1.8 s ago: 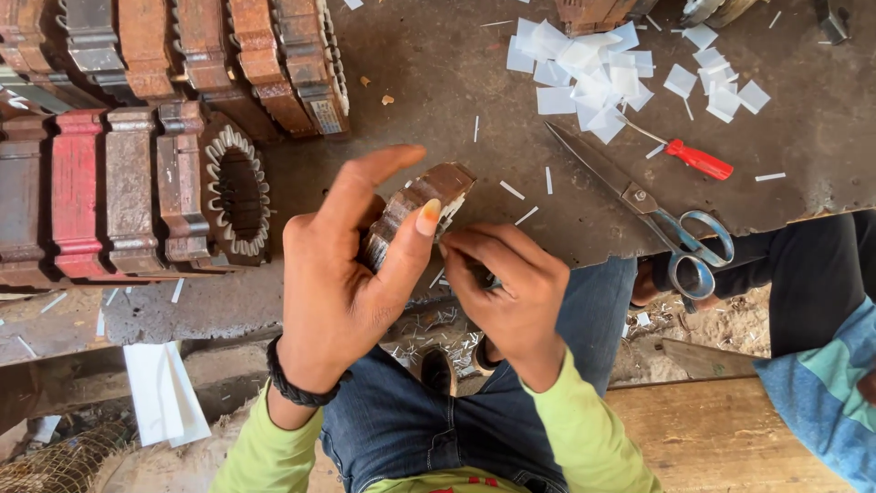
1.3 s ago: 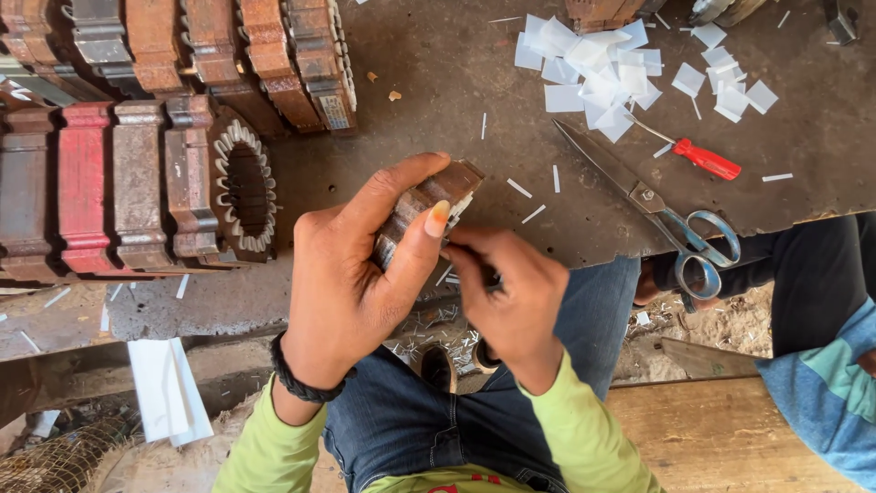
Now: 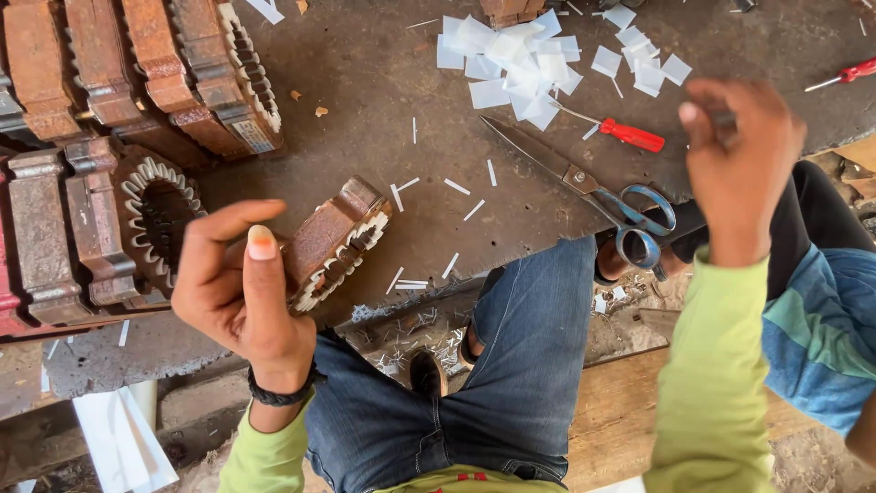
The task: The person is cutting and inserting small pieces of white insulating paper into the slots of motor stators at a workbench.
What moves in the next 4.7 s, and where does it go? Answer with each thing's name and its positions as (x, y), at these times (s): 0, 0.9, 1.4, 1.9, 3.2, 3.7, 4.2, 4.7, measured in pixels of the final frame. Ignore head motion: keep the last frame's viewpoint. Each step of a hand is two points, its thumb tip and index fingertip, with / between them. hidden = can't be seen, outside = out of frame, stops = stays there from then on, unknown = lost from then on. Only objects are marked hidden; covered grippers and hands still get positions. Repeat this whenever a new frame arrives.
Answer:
rusty stator with white paper inserts: (333, 246) (313, 251) stops
large blue-handled scissors: (580, 182) (580, 182) (580, 182) (580, 182) (488, 357) (488, 354) (487, 349) (491, 357)
small white insulating paper piece: hidden hidden (589, 240) (451, 343) (447, 245) (455, 254) (449, 257) (441, 242)
left hand: (253, 227)/(263, 209) (442, 402)/(449, 389) (478, 381)/(477, 344) (437, 341)/(453, 323) (443, 247)/(453, 212) (458, 262)/(464, 226) (449, 261)/(457, 227) (434, 236)/(453, 219)
right hand: (686, 117)/(690, 95) (668, 95)/(676, 66) (617, 232)/(600, 235) (611, 247)/(629, 200) (503, 464)/(483, 431) (486, 455)/(477, 422) (456, 431)/(480, 419) (487, 453)/(476, 422)

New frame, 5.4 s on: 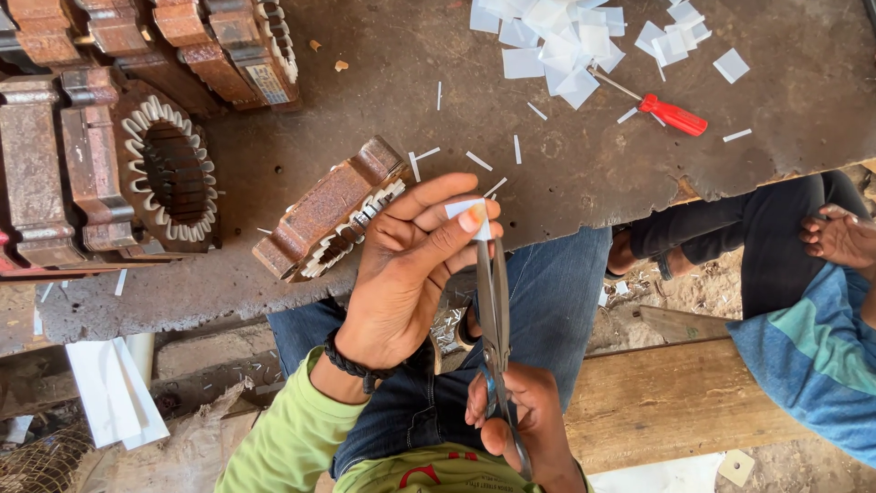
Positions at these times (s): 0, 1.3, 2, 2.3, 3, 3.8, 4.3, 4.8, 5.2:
rusty stator with white paper inserts: (331, 210) (331, 210) (331, 210) (331, 210) (339, 223) (344, 207) (347, 206) (360, 207) (328, 226)
large blue-handled scissors: (495, 345) (560, 163) stops
small white insulating paper piece: (469, 218) (489, 287) (483, 323) (463, 326) (405, 263) (383, 225) (389, 236) hidden hidden
left hand: (466, 223)/(475, 184) (469, 291)/(469, 285) (468, 328)/(475, 323) (446, 329)/(454, 328) (251, 290)/(305, 221) (273, 273)/(326, 205) (283, 264)/(330, 202) (283, 276)/(330, 207) (266, 311)/(318, 225)
right hand: (495, 444)/(477, 408) (514, 282)/(530, 253) (511, 307)/(496, 300) (481, 322)/(463, 304) (423, 263)/(425, 249) (393, 234)/(395, 216) (397, 245)/(396, 222) (399, 214)/(426, 183) (391, 225)/(425, 200)

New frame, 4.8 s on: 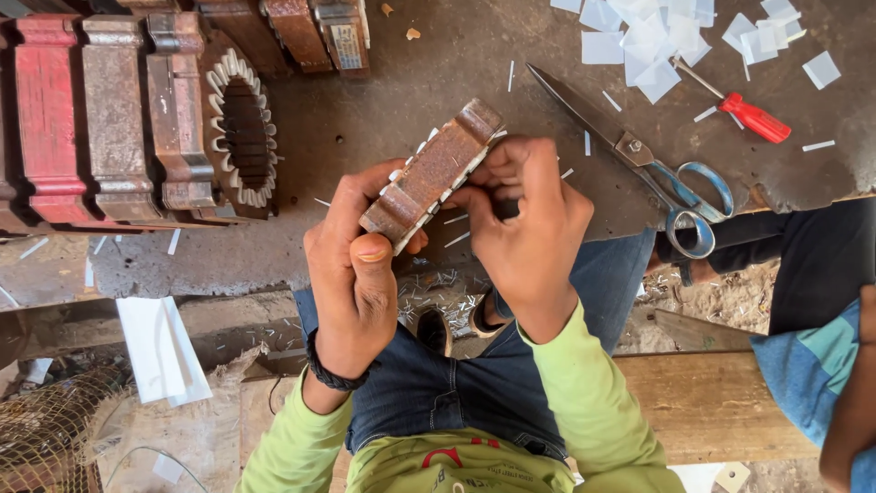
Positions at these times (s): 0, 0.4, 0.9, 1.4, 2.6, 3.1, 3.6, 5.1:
rusty stator with white paper inserts: (433, 175) (413, 191) (410, 189) (253, 124) (241, 116) stops
bunch of thin white paper offcuts: (457, 230) (457, 230) (457, 230) (457, 230) (470, 297) (455, 302) hidden hidden
left hand: (376, 240)/(405, 171) (351, 275)/(388, 189) (275, 376)/(277, 267) (322, 371)/(331, 344) (402, 301)/(451, 313) (410, 267)/(474, 266) (397, 296)/(396, 307) (287, 340)/(287, 345)
right hand: (461, 187)/(500, 157) (453, 197)/(497, 175) (376, 249)/(383, 207) (238, 172)/(218, 153) (452, 334)/(460, 236) (484, 312)/(515, 222) (631, 319)/(650, 292) (804, 266)/(783, 261)

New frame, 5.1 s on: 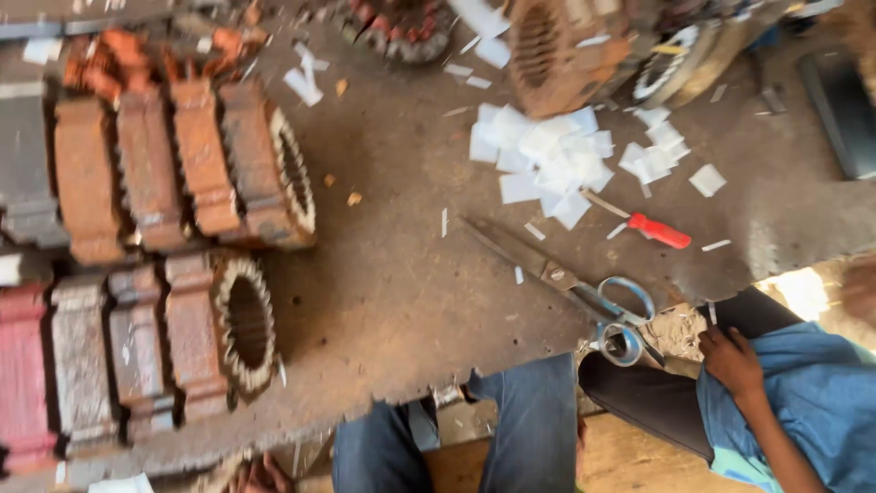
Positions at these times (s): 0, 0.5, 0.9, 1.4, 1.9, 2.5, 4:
large blue-handled scissors: (558, 278) (558, 278) (558, 278) (558, 278) (558, 278) (524, 278) (509, 263)
pile of white paper squares: (543, 160) (543, 160) (543, 160) (543, 160) (543, 160) (543, 160) (637, 183)
right hand: (735, 325)/(717, 321) (696, 350)/(684, 334) (712, 334)/(687, 322) (613, 399)/(609, 387) (570, 410)/(574, 395) (540, 312)/(538, 273) (616, 221)/(616, 181)

